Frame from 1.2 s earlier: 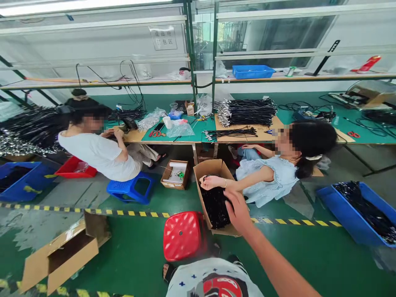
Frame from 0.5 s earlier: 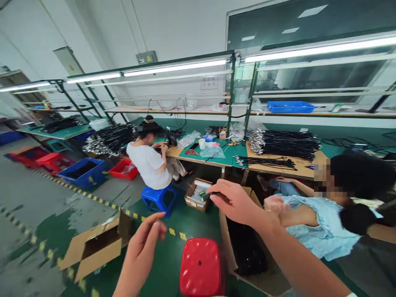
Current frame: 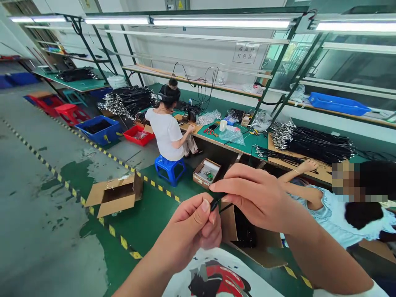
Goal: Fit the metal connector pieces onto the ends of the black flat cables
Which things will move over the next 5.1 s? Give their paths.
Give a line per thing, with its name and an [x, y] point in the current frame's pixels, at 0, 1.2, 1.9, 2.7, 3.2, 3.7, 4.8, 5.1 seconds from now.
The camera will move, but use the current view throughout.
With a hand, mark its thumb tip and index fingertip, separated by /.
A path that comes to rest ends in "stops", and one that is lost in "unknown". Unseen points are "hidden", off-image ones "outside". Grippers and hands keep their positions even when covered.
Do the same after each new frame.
small black connector piece: [216, 201] [173, 237] [153, 260] [137, 266] [140, 269] [139, 279] [131, 289] [128, 291]
left hand: [209, 201]/[211, 226] [176, 235]/[180, 262] [151, 267]/[158, 278] [137, 268]/[146, 277] [134, 262]/outside [131, 276]/outside [123, 275]/outside [125, 274]/outside
right hand: [227, 195]/[213, 193] [175, 227]/[162, 237] [154, 262]/[139, 260] [138, 257]/[125, 268] [134, 258]/[139, 253] [138, 261]/[140, 261] [124, 275]/[130, 275] [110, 292]/[122, 283]

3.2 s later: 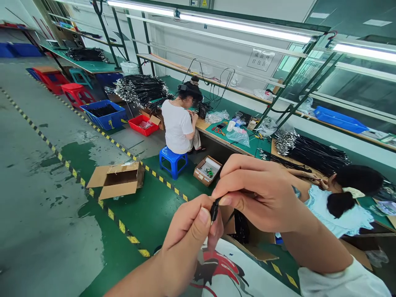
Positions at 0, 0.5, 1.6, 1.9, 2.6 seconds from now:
small black connector piece: [215, 210] [218, 215] [217, 217] [216, 217] [214, 215]
left hand: [207, 207]/[214, 239] [210, 213]/[216, 249] [204, 211]/[207, 247] [205, 212]/[209, 245] [203, 206]/[211, 227]
right hand: [218, 198]/[215, 198] [222, 200]/[218, 202] [224, 202]/[219, 207] [226, 205]/[218, 209] [227, 207]/[215, 211]

